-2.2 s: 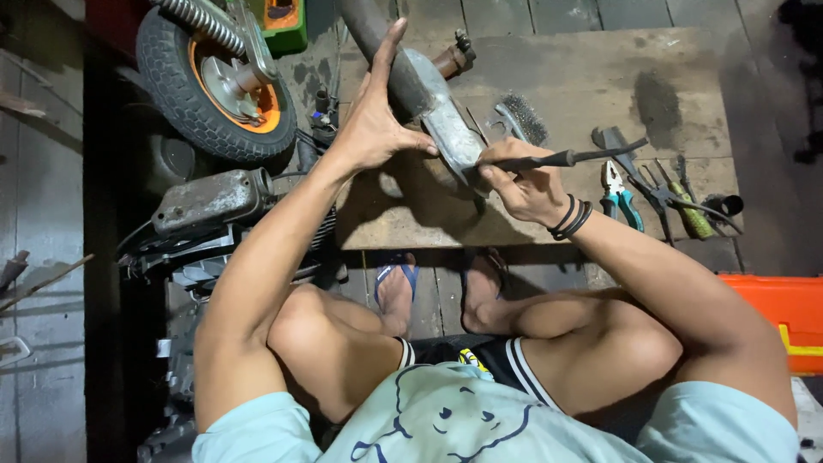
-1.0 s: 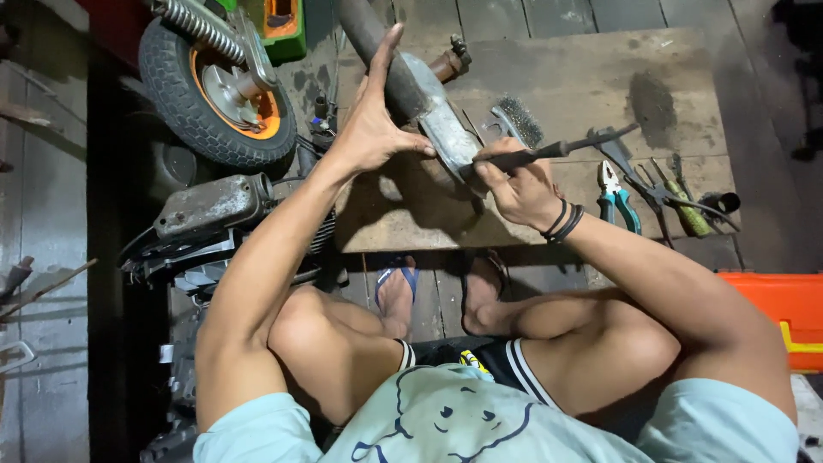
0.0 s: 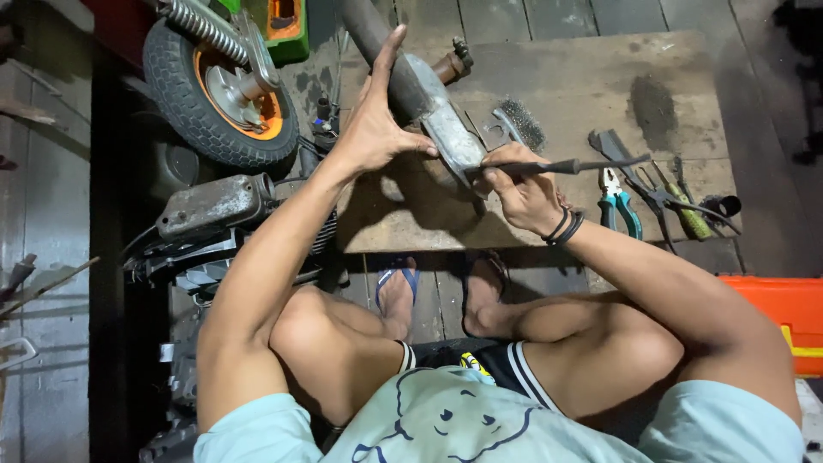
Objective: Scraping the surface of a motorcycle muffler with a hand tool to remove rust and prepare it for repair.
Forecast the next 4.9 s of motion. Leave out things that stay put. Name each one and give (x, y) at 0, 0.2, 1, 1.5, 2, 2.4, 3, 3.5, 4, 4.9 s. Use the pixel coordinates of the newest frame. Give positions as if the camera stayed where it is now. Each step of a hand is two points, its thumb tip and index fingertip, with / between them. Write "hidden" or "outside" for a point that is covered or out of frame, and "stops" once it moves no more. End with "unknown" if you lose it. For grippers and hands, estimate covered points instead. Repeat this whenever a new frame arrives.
long dark metal scraper tool: (556, 167) (550, 175) (560, 172) (550, 179) (553, 208) (558, 187) (557, 178) (559, 177) (557, 144) (578, 133)
left hand: (445, 152)/(397, 30) (446, 151)/(398, 29) (447, 147)/(404, 29) (445, 147)/(403, 31) (444, 149)/(400, 31) (445, 150)/(400, 30) (451, 147)/(408, 29) (452, 151)/(407, 30) (450, 148)/(408, 29) (429, 159)/(383, 40)
right hand: (489, 170)/(488, 163) (485, 175)/(482, 177) (492, 171)/(488, 166) (484, 173)/(488, 185) (482, 186)/(483, 179) (481, 172)/(486, 170) (476, 171)/(484, 168) (478, 170)/(485, 166) (476, 156)/(482, 159) (506, 123)/(508, 126)

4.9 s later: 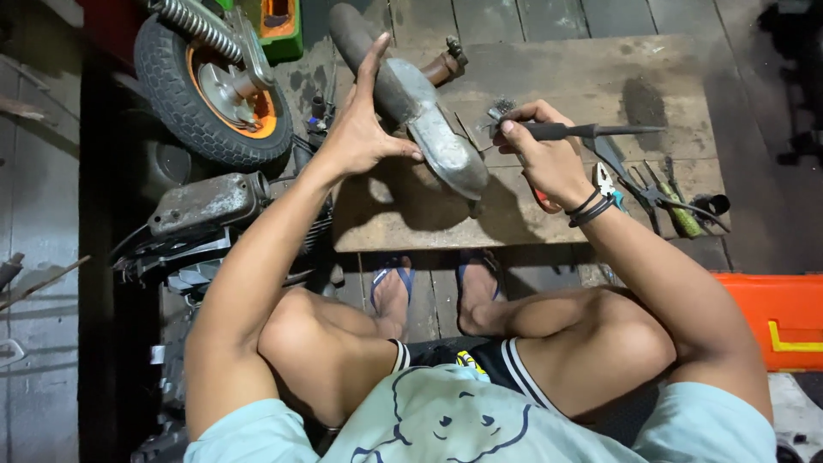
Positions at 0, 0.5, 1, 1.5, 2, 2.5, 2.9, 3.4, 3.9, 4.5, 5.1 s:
long dark metal scraper tool: (575, 131) (564, 131) (555, 140) (540, 174) (536, 189) (538, 193) (540, 184) (539, 185) (544, 183) (537, 199) (539, 196)
left hand: (427, 156)/(382, 36) (407, 163)/(356, 51) (409, 163)/(355, 50) (421, 154)/(371, 37) (424, 155)/(382, 42) stops
right hand: (504, 121)/(506, 124) (491, 127)/(495, 127) (483, 142)/(484, 134) (471, 185)/(482, 178) (468, 192)/(474, 186) (469, 192)/(475, 187) (469, 187)/(476, 181) (468, 187)/(475, 180) (473, 185)/(480, 177) (473, 195)/(479, 192) (471, 193)/(477, 187)

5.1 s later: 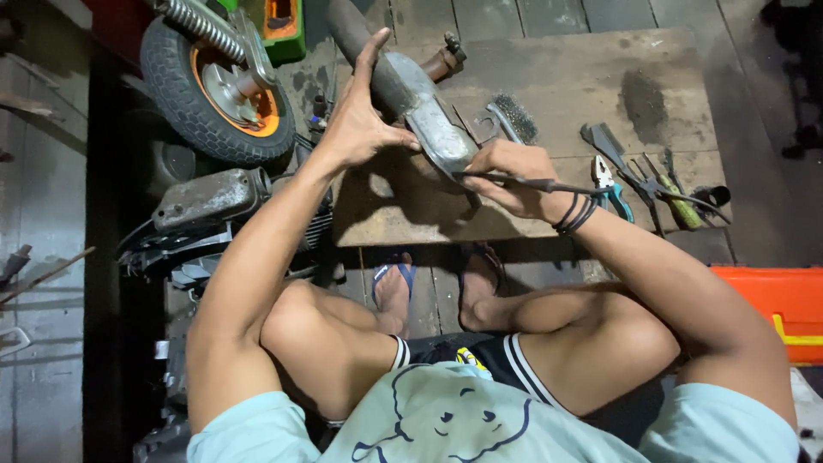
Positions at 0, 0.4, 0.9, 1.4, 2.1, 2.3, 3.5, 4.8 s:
gray metal motorcycle muffler: (423, 116) (421, 122) (405, 142) (390, 158) (387, 166) (388, 164) (389, 91) (393, 97)
long dark metal scraper tool: (534, 184) (548, 167) (554, 165) (515, 172) (468, 214) (468, 214) (473, 165) (445, 203)
left hand: (425, 146)/(382, 32) (415, 150)/(363, 40) (381, 174)/(318, 73) (355, 199)/(304, 111) (347, 215)/(310, 142) (346, 203)/(314, 146) (365, 95)/(322, 47) (388, 129)/(335, 45)
right hand: (466, 182)/(473, 176) (486, 176)/(493, 172) (506, 158)/(511, 146) (482, 175)/(494, 171) (475, 210)/(483, 191) (478, 213)/(487, 195) (472, 164)/(482, 148) (450, 208)/(458, 177)

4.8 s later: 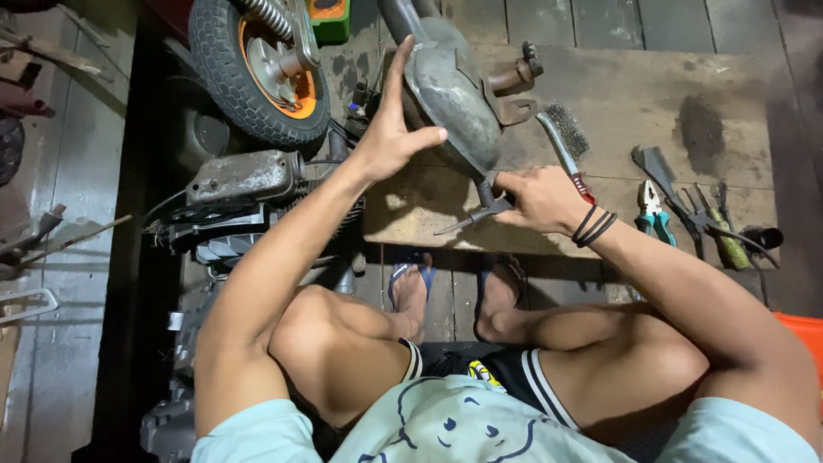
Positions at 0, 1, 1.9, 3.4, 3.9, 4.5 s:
long dark metal scraper tool: (484, 212) (537, 173) (592, 84) (572, 93) (569, 87) (568, 100)
left hand: (444, 132)/(404, 39) (464, 134)/(420, 32) (469, 143)/(429, 39) stops
right hand: (489, 218)/(500, 187) (541, 177)/(532, 177) (533, 96)/(524, 95) (512, 109)/(507, 114) stops

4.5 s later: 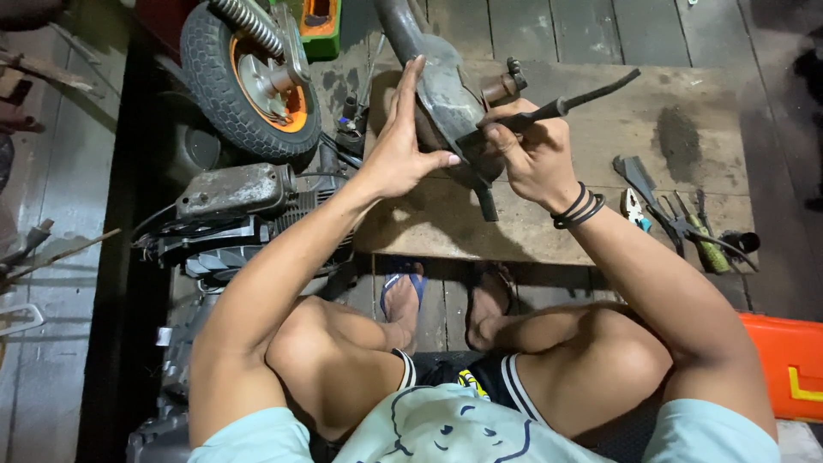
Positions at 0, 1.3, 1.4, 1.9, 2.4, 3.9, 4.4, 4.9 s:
long dark metal scraper tool: (547, 112) (539, 125) (533, 114) (578, 114) (558, 110) (558, 115) (558, 113) (564, 111)
left hand: (458, 159)/(418, 58) (457, 159)/(420, 55) (459, 161)/(421, 56) (450, 142)/(396, 48) (456, 148)/(393, 57) (479, 170)/(438, 78) (485, 176)/(444, 79) (481, 180)/(446, 82)
right hand: (491, 122)/(485, 122) (491, 134)/(479, 132) (485, 132)/(482, 130) (521, 127)/(514, 131) (501, 127)/(497, 129) (496, 123)/(495, 118) (495, 121)/(491, 117) (502, 126)/(500, 124)

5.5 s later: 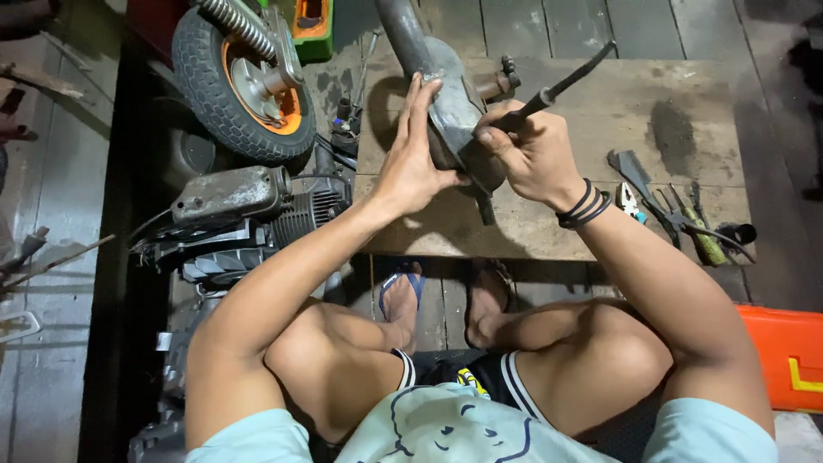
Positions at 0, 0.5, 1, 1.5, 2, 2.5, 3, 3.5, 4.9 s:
long dark metal scraper tool: (536, 104) (533, 109) (534, 111) (530, 111) (533, 110) (535, 113) (541, 123) (548, 126) (552, 112)
left hand: (472, 179)/(437, 80) (467, 179)/(439, 81) (472, 182)/(439, 82) (468, 182)/(438, 82) (469, 181)/(439, 83) (471, 182)/(441, 81) (465, 178)/(440, 81) (464, 177)/(440, 78) (471, 188)/(450, 91)

